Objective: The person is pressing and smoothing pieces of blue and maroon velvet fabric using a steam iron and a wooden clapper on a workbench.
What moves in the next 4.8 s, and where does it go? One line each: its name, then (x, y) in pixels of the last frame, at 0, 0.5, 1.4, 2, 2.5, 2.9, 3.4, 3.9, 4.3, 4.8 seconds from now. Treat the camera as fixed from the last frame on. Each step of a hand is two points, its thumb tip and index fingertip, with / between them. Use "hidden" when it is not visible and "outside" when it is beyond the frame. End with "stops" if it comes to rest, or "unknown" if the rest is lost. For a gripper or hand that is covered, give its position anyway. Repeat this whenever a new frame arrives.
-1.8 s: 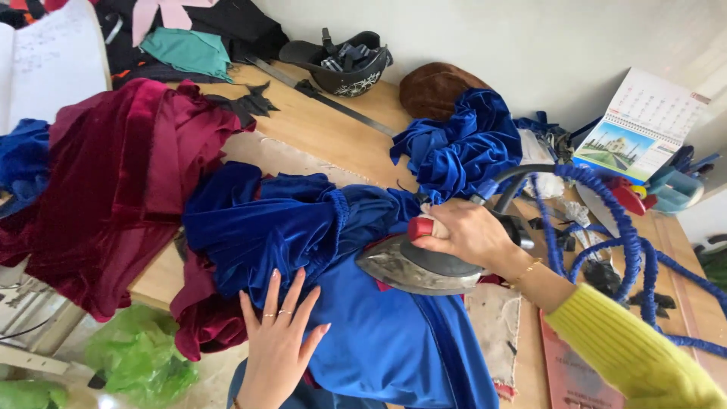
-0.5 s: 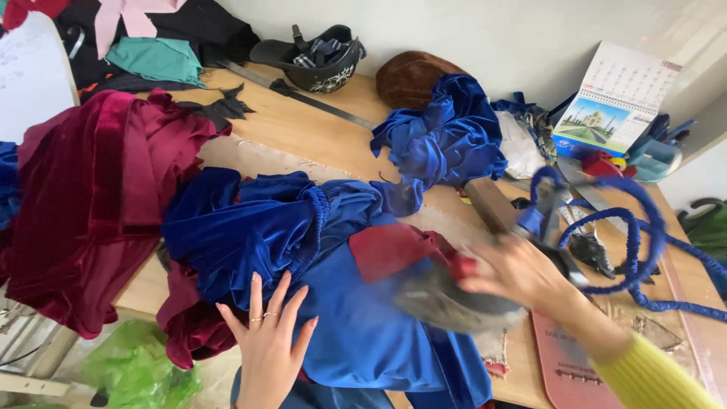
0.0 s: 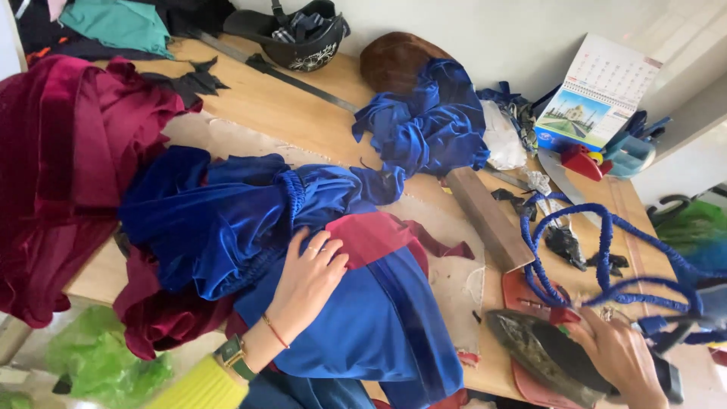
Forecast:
blue velvet garment, inside out: (301, 261) (301, 261) (307, 271) (300, 245) (358, 262) (388, 191) (225, 255) (226, 262) (237, 262) (233, 258)
maroon velvet strip: (381, 236) (433, 186) (417, 202) stops
left hand: (338, 267)/(341, 262) (428, 170)/(432, 147) (424, 285)/(435, 252) (269, 136)/(244, 145) (272, 293)/(261, 251) (250, 145)/(203, 122) (77, 311)/(94, 268) (230, 263)/(240, 239) (261, 202)/(248, 188) (254, 200)/(252, 195)
right hand: (570, 329)/(579, 313) (571, 329)/(587, 307) (465, 338)/(464, 350) (433, 328)/(424, 322) (634, 247)/(644, 192) (703, 134)/(697, 152) (446, 331)/(434, 319) (433, 284)/(433, 267) (431, 237)/(431, 232) (437, 220)/(435, 221)

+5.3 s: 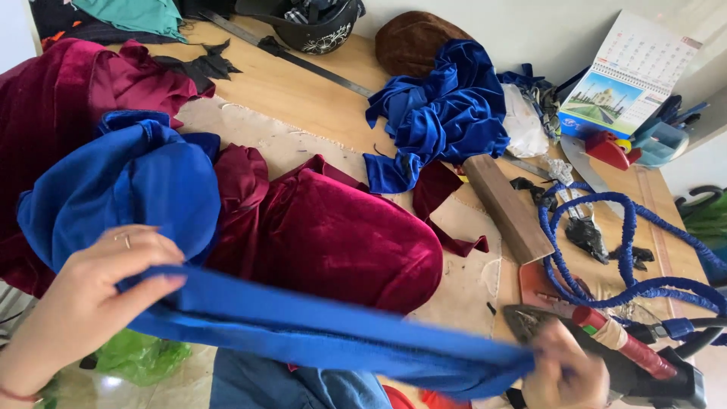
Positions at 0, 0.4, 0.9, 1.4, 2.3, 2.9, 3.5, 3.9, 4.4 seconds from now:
blue velvet garment, inside out: (216, 290) (250, 255) (246, 253) (237, 253) (251, 253) (253, 257) (242, 263) (234, 257) (234, 257)
maroon velvet strip: (435, 195) (435, 195) (435, 195) (435, 195) (441, 187) (490, 264) (469, 289) (482, 277) (428, 361)
left hand: (186, 279)/(184, 275) (262, 189)/(248, 189) (348, 275)/(351, 234) (293, 257)/(293, 220) (389, 290)/(384, 251) (300, 196)/(300, 183) (282, 202)/(273, 176) (358, 277)/(359, 237) (421, 339)/(413, 350)
right hand: (546, 343)/(540, 348) (444, 222)/(441, 220) (400, 283)/(396, 239) (394, 284)/(390, 244) (419, 213)/(422, 208) (510, 233)/(506, 220) (440, 232)/(441, 238) (505, 258)/(508, 242) (471, 321)/(461, 308)

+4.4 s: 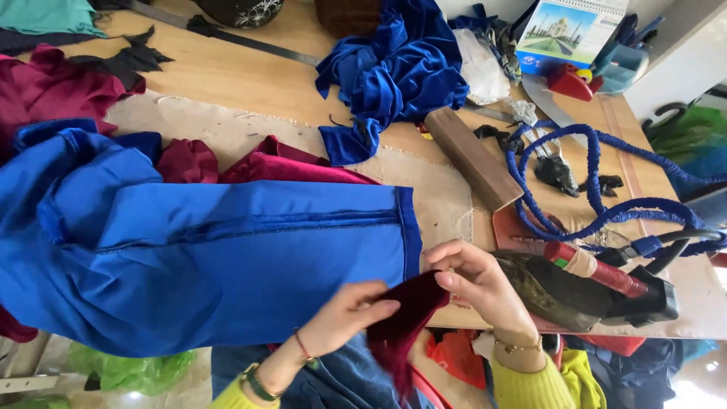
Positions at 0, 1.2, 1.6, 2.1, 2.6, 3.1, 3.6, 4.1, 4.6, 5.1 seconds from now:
steam iron with red handle: (574, 286) (574, 286) (574, 286) (574, 286) (574, 286) (574, 286) (566, 286) (394, 235) (303, 227) (390, 231)
maroon velvet strip: (406, 318) (350, 215) (344, 227) (337, 227) (340, 217) (326, 220) stops
left hand: (394, 299)/(388, 311) (263, 222)/(261, 216) (247, 231)/(252, 233) (275, 215)/(268, 216) (283, 207)/(275, 191) (326, 261)/(306, 214) (274, 274)/(246, 231) (263, 279)/(230, 240) (252, 270)/(223, 241) (299, 275)/(269, 241)
right hand: (437, 272)/(427, 262) (442, 224)/(441, 212) (433, 237)/(433, 222) (398, 205)/(395, 197) (404, 205)/(405, 188) (447, 262)/(455, 217) (549, 265)/(571, 255) (386, 214)/(384, 204) (271, 205)/(310, 183) (378, 211)/(402, 184)

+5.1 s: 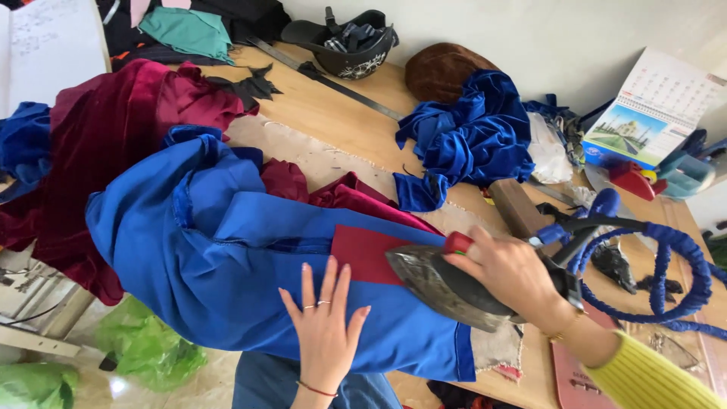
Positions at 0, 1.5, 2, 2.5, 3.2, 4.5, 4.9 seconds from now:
steam iron with red handle: (466, 284) (491, 291) (607, 372) (641, 370) stops
maroon velvet strip: (366, 253) (366, 253) (366, 253) (366, 253) (366, 253) (366, 253) (431, 247)
wooden clapper block: (518, 209) (518, 209) (518, 209) (518, 209) (459, 232) (457, 207) (498, 225)
left hand: (367, 305)/(346, 267) (382, 313)/(362, 274) (378, 314)/(362, 275) (374, 314)/(356, 276) (379, 315)/(357, 274) (374, 312)/(354, 273) (358, 275)/(351, 272)
right hand: (450, 263)/(476, 244) (489, 274)/(500, 263) (615, 337)/(617, 331) (575, 274)/(590, 267) (459, 263)/(464, 217) (446, 223)/(449, 190) (478, 224)/(489, 201)

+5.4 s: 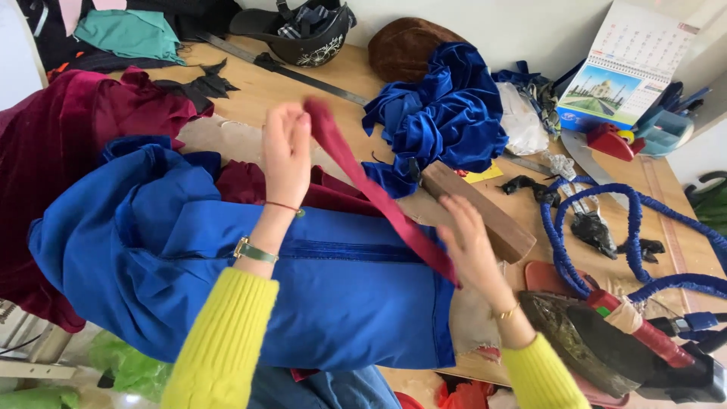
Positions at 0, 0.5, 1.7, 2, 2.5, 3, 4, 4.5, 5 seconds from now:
steam iron with red handle: (611, 341) (611, 341) (604, 343) (643, 315) (620, 320) (606, 313) stops
blue velvet garment, inside out: (244, 273) (244, 273) (258, 270) (262, 271) (251, 265) (219, 256) (299, 277) (307, 290) (304, 290)
maroon velvet strip: (375, 193) (394, 228) (396, 182) stops
left hand: (312, 123)/(305, 116) (386, 262)/(388, 227) (327, 226)/(325, 211) (326, 228)/(324, 208) (327, 220)/(323, 215) (448, 300)/(444, 305) (162, 216)/(178, 220) (231, 192)/(228, 186) (311, 239)/(313, 210)
right hand: (437, 228)/(442, 197) (426, 254)/(431, 249) (601, 319)/(629, 312) (655, 284)/(687, 285) (633, 290)/(661, 295) (484, 315)/(483, 252) (610, 306)/(604, 298) (453, 241)/(453, 242) (425, 265)/(420, 232)

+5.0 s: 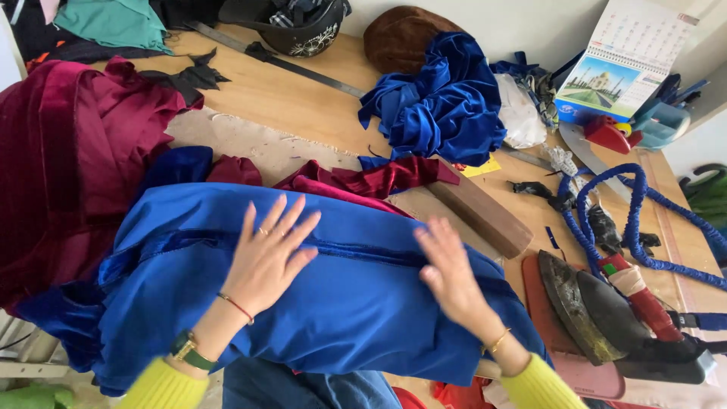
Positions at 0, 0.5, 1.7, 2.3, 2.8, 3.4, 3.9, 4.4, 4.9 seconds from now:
blue velvet garment, inside out: (301, 290) (296, 290) (299, 283) (286, 283) stops
maroon velvet strip: (395, 176) (395, 176) (395, 176) (395, 176) (387, 180) (473, 371) (444, 343) (430, 317) (384, 293)
left hand: (309, 239)/(310, 209) (291, 252)/(289, 214) (337, 285)/(317, 239) (341, 286)/(330, 243) (342, 282)/(327, 241) (435, 321)/(446, 308) (404, 343)/(408, 338) (365, 318)/(364, 311) (304, 299)/(309, 299)
right hand: (425, 265)/(420, 230) (417, 269)/(401, 239) (462, 287)/(471, 255) (448, 284)/(452, 252) (445, 180)/(436, 168) (512, 387)/(507, 381) (498, 314)/(487, 328) (510, 303)/(501, 297) (491, 306)/(482, 299)

